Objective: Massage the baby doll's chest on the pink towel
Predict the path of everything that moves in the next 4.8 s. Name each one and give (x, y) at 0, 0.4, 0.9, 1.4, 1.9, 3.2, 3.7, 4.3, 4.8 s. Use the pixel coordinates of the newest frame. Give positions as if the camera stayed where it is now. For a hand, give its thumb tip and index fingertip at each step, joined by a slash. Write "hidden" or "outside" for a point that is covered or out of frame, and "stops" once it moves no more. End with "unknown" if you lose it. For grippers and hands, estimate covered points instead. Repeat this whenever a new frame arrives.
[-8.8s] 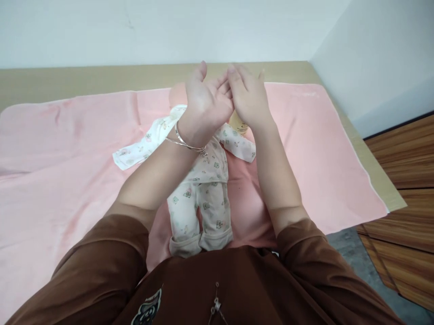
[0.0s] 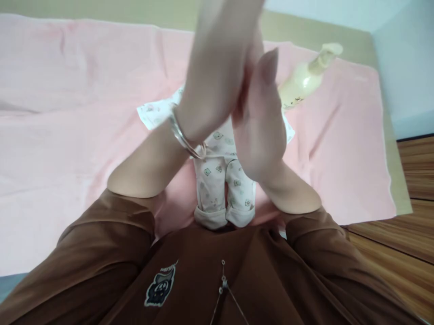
baby doll in white patterned pajamas: (221, 144) (221, 144) (229, 139) (226, 140) (224, 137) (220, 134) (218, 134) (224, 137) (226, 135)
right hand: (266, 59)/(228, 8) (236, 74)/(232, 55) (239, 79)/(235, 74) (239, 82)/(239, 80) (226, 89)/(220, 71) (229, 95)/(224, 73) (227, 105)/(221, 87) (232, 90)/(243, 79) (238, 88)/(239, 104)

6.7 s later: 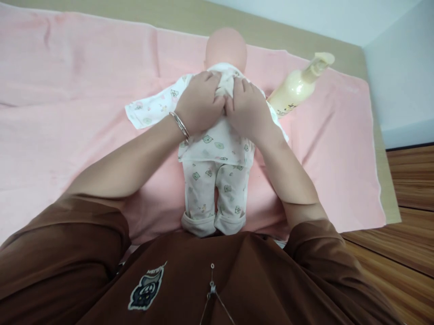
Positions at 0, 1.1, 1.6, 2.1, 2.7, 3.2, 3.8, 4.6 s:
left hand: (219, 96)/(224, 90) (219, 95)/(222, 95) (217, 90)/(219, 93) (213, 89)/(212, 95) (217, 87)/(216, 85) (217, 87)/(212, 86) (218, 95)/(225, 97) (217, 91)/(221, 97)
right hand: (227, 97)/(232, 84) (230, 87)/(232, 95) (228, 92)/(229, 97) (228, 101)/(224, 99) (226, 87)/(232, 91) (228, 88)/(233, 90) (229, 89)/(234, 91) (222, 98)/(227, 87)

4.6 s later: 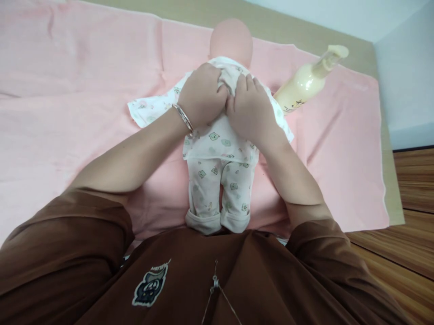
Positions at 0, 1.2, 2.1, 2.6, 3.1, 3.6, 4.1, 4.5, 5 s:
left hand: (223, 85)/(227, 92) (221, 82)/(222, 79) (228, 99)/(231, 98) (224, 80)/(218, 88) (228, 88)/(224, 92) (225, 93)/(225, 93) (227, 89)/(227, 88) (222, 82)/(220, 83) (223, 82)/(220, 81)
right hand: (229, 92)/(233, 82) (232, 81)/(236, 90) (232, 82)/(239, 89) (230, 87)/(235, 90) (236, 86)/(235, 91) (234, 82)/(235, 87) (237, 83)/(235, 90) (232, 91)/(231, 98) (233, 83)/(240, 88)

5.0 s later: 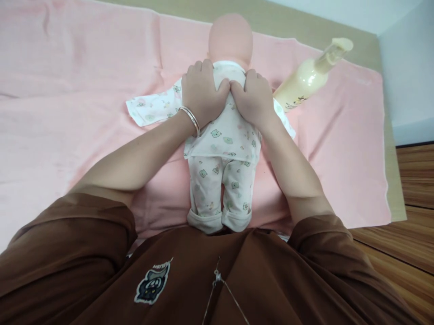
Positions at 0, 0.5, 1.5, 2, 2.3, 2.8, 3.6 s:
left hand: (223, 79)/(220, 78) (219, 80)/(218, 75) (228, 78)/(214, 83) (224, 78)/(216, 79) (224, 77)/(215, 82) (221, 75)/(216, 80) (234, 82)/(220, 80)
right hand: (233, 80)/(240, 85) (234, 80)/(241, 83) (236, 87)/(233, 63) (233, 91)/(230, 67) (239, 84)/(237, 53) (232, 92)/(226, 65) (234, 91)/(235, 74)

